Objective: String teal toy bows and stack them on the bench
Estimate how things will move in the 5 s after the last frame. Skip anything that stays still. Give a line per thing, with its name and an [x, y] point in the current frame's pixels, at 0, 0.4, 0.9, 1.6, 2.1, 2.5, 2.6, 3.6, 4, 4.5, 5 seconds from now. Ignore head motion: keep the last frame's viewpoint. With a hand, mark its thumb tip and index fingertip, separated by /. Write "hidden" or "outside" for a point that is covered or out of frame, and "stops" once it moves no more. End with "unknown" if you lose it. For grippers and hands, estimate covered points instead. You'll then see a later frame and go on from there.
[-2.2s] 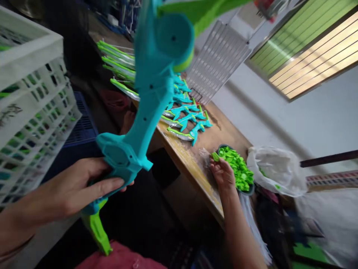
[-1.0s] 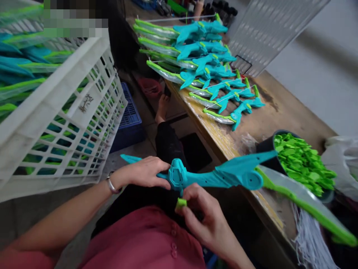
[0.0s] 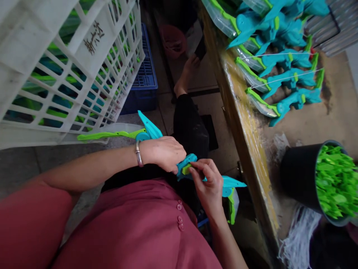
teal and green toy bow: [183, 164] [185, 162] [185, 162] [182, 161] [184, 167] [189, 169] [188, 167] outside [189, 138] [189, 145] [187, 146]
small green plastic cap: [186, 170] [186, 167] [186, 166] [181, 165] [178, 164] [184, 166] [182, 163] hidden hidden hidden hidden
small green plastic cap: hidden hidden hidden hidden hidden hidden hidden hidden [237, 163] [203, 157] [196, 157]
left hand: [178, 171]/[173, 164] [184, 174]/[174, 163] [184, 171]/[174, 163] [181, 167]/[177, 158] [184, 165]/[169, 163] [189, 164]/[172, 165] [190, 162]/[171, 164] [221, 89]/[231, 44] [213, 181]/[209, 158] [195, 166]/[200, 150] [195, 168]/[196, 157]
right hand: [192, 167]/[189, 165] [190, 164]/[191, 154] [190, 165]/[191, 162] [184, 161]/[183, 153] [258, 158]/[253, 155] [327, 157]/[334, 161] [321, 158]/[329, 162] [355, 169]/outside [244, 171]/[240, 153] [206, 160]/[209, 152] [200, 158]/[200, 153]

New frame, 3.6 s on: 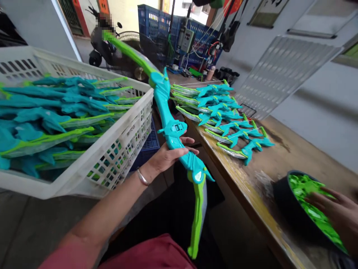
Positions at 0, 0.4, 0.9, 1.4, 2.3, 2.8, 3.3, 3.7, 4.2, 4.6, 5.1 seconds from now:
teal and green toy bow: [172, 131] [185, 176] [187, 183] [186, 185] [187, 185] [189, 190] [187, 189] [194, 191] [184, 198] [182, 206] [189, 216]
small green plastic cap: hidden [213, 185] [197, 188] [193, 190] [195, 190] [195, 196] [190, 194] [196, 201] [187, 204] [185, 214] [196, 231]
left hand: [189, 150]/[191, 137] [207, 206]/[202, 190] [193, 198]/[196, 187] [195, 202]/[195, 194] [197, 198]/[197, 194] [198, 202]/[201, 196] [193, 198]/[194, 197] [195, 195]/[196, 196] [190, 186]/[190, 189] [191, 201]/[192, 195] [199, 210]/[201, 210]
right hand: [305, 187]/[316, 190] [216, 187]/[215, 180] [199, 190]/[200, 184] [196, 190]/[195, 187] [196, 192]/[199, 188] [196, 191]/[194, 184] [191, 189]/[191, 186] [198, 196]/[200, 190] [295, 235]/[291, 241] [329, 261]/outside [209, 228]/[208, 235]

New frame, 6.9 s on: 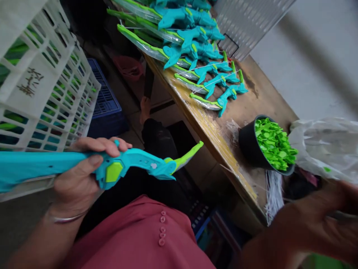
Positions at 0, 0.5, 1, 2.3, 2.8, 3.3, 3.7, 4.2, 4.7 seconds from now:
teal and green toy bow: [103, 164] [105, 168] [104, 168] [152, 181] [160, 190] [155, 203] [103, 217] [57, 208] [52, 210]
small green plastic cap: [114, 172] [107, 175] [106, 175] [157, 191] [163, 197] [158, 213] hidden hidden hidden
white bowstring: [191, 153] [200, 146] [199, 145] hidden hidden hidden hidden hidden hidden
left hand: [103, 157]/[105, 150] [99, 161]/[93, 156] [100, 162]/[92, 156] [119, 193]/[130, 140] [80, 158]/[97, 150] [65, 130]/[94, 140] outside/[83, 191] [0, 202]/[90, 193] outside/[86, 193]

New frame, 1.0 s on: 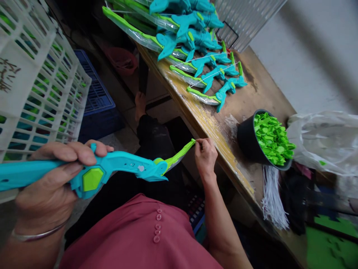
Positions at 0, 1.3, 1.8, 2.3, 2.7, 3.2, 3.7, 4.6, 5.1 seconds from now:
teal and green toy bow: [89, 172] [148, 180] [155, 191] [148, 207] [83, 231] [28, 223] [20, 226] [37, 209] [94, 217]
small green plastic cap: [92, 179] [152, 191] [158, 198] [151, 217] hidden hidden hidden hidden hidden
left hand: [84, 164]/[72, 160] [107, 198]/[120, 138] [66, 160]/[86, 150] [38, 130]/[79, 140] unknown
right hand: [198, 141]/[195, 142] [213, 173]/[212, 175] unknown

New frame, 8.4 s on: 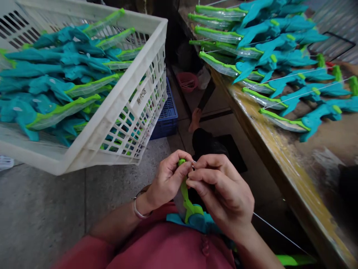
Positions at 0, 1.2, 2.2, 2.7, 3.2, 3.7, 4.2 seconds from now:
white bowstring: [266, 223] [255, 217] [259, 213] [260, 217] [254, 214] stops
left hand: [192, 163]/[193, 166] [187, 165]/[187, 170] [190, 166]/[187, 167] [193, 169]/[191, 169] [191, 167]/[191, 169] stops
right hand: [191, 181]/[188, 180] [188, 167]/[192, 169] [196, 168]/[191, 175] [196, 166]/[197, 170] [197, 166]/[194, 171] [198, 169]/[195, 173] [193, 172]/[192, 163]

